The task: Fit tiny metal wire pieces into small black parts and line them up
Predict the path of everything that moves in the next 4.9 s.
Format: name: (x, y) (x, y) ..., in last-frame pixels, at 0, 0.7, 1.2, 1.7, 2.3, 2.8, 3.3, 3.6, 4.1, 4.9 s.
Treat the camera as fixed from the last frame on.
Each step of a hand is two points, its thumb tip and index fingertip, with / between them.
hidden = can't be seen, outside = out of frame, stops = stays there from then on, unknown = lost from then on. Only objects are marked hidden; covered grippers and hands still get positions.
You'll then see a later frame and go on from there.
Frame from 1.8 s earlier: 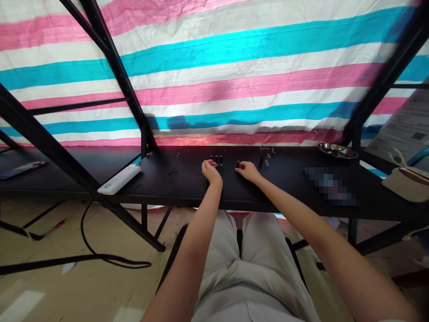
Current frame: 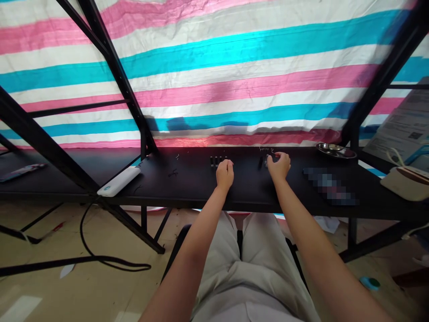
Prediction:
small black part with metal tip: (260, 162) (260, 162) (262, 161) (261, 162) (241, 167) (238, 166) (240, 163) (240, 164) (244, 167) (244, 168)
left hand: (229, 162)/(233, 167) (229, 162)/(233, 167) (229, 162)/(233, 167) (230, 163)/(234, 167) (240, 171)/(243, 165) (237, 170)/(237, 167) (236, 164)/(235, 163) (237, 164)/(236, 163) (242, 170)/(242, 168) (244, 171)/(244, 171)
right hand: (271, 156)/(275, 154) (268, 159)/(269, 159) (264, 158)/(262, 156) (260, 163)/(260, 162) (243, 169)/(241, 168) (242, 170)/(238, 166) (245, 166)/(242, 159) (244, 167)/(241, 161) (245, 172)/(240, 160) (242, 173)/(239, 162)

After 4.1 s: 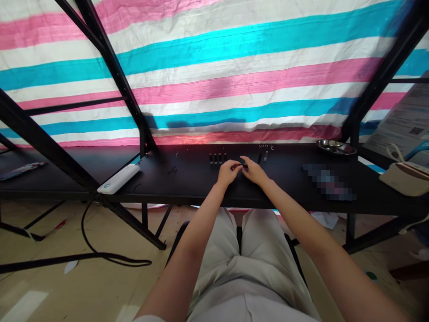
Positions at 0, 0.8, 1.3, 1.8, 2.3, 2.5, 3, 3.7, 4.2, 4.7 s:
small black part with metal tip: (243, 164) (242, 165) (242, 164) (239, 160) (233, 157) (229, 158) stops
small black part with metal tip: (265, 157) (265, 157) (265, 157) (265, 157) (265, 157) (265, 157) (265, 157) (264, 157) (250, 162) (241, 166)
left hand: (241, 167)/(241, 165) (243, 168)/(242, 167) (239, 164)/(238, 167) (223, 156)/(227, 161) (204, 159)/(215, 160) (204, 159)/(215, 160) (207, 157)/(217, 160) (212, 156)/(221, 162) (236, 162)/(239, 164) (239, 169)/(242, 165)
right hand: (243, 169)/(239, 157) (241, 170)/(237, 159) (242, 167)/(241, 162) (241, 163)/(240, 161) (231, 161)/(232, 162) (229, 162)/(231, 162) (240, 163)/(242, 163) (257, 160)/(263, 159) (249, 165)/(251, 166) (243, 169)/(243, 169)

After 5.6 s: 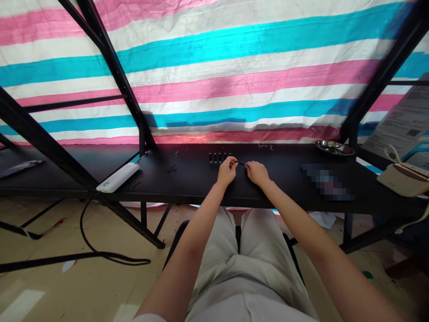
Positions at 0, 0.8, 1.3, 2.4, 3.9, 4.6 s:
small black part with metal tip: (242, 164) (241, 161) (234, 157) stops
left hand: (236, 164)/(237, 162) (227, 158)/(228, 157) (212, 158)/(215, 157) (244, 173)/(248, 169) stops
right hand: (247, 167)/(246, 167) (242, 165)/(242, 163) (233, 161)/(235, 161) (253, 172)/(254, 166) stops

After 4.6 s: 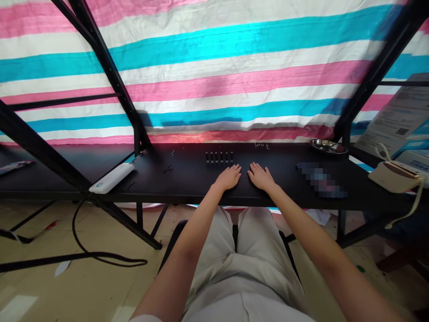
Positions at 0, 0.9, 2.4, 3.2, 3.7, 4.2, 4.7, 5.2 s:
small black part with metal tip: (232, 157) (230, 157) (238, 163) (237, 162) (234, 165) (257, 153) (258, 152) (260, 155)
left hand: (240, 174)/(242, 168) (220, 160)/(225, 162) (235, 165)/(235, 163) (229, 162)/(230, 161) (232, 166)/(235, 165) (229, 165)/(232, 163) stops
right hand: (249, 172)/(249, 165) (229, 163)/(231, 160) (242, 166)/(241, 165) (241, 165)/(241, 166) (236, 168)/(234, 168) (255, 154)/(256, 154) (256, 154)/(257, 153) (260, 158)/(259, 157)

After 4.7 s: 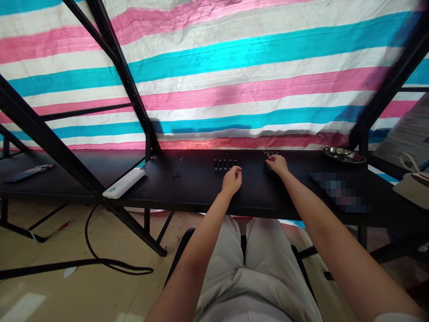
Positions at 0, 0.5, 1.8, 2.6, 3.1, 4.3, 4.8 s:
small black part with metal tip: (236, 162) (236, 162) (236, 165) (243, 170) (245, 169) stops
left hand: (239, 173)/(242, 171) (239, 174)/(242, 171) (229, 168)/(232, 165) (231, 169)/(234, 166) (245, 173)/(241, 167) (242, 171)/(241, 170) (240, 170)/(241, 168)
right hand: (267, 161)/(267, 161) (270, 166)/(269, 165) (234, 171)/(237, 167) (241, 175)/(244, 175) (249, 171)/(249, 171) (248, 170)/(248, 172) (251, 167)/(250, 173)

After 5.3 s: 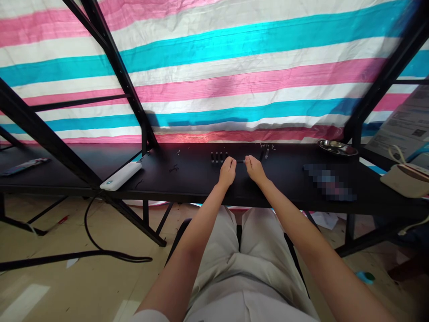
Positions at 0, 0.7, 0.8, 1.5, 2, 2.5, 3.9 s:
small black part with metal tip: (241, 162) (239, 160) (239, 160) (235, 161) (238, 163) (238, 163) (263, 155)
left hand: (235, 161)/(236, 166) (230, 158)/(232, 167) (229, 157)/(232, 167) (226, 157)/(229, 165) (228, 157)/(230, 161) (236, 162)/(238, 165) (234, 164)/(236, 164)
right hand: (247, 157)/(247, 165) (244, 159)/(243, 163) (243, 160)/(243, 163) (239, 164)/(236, 162) (240, 166)/(239, 165) (240, 165)/(238, 166) (263, 158)/(263, 159)

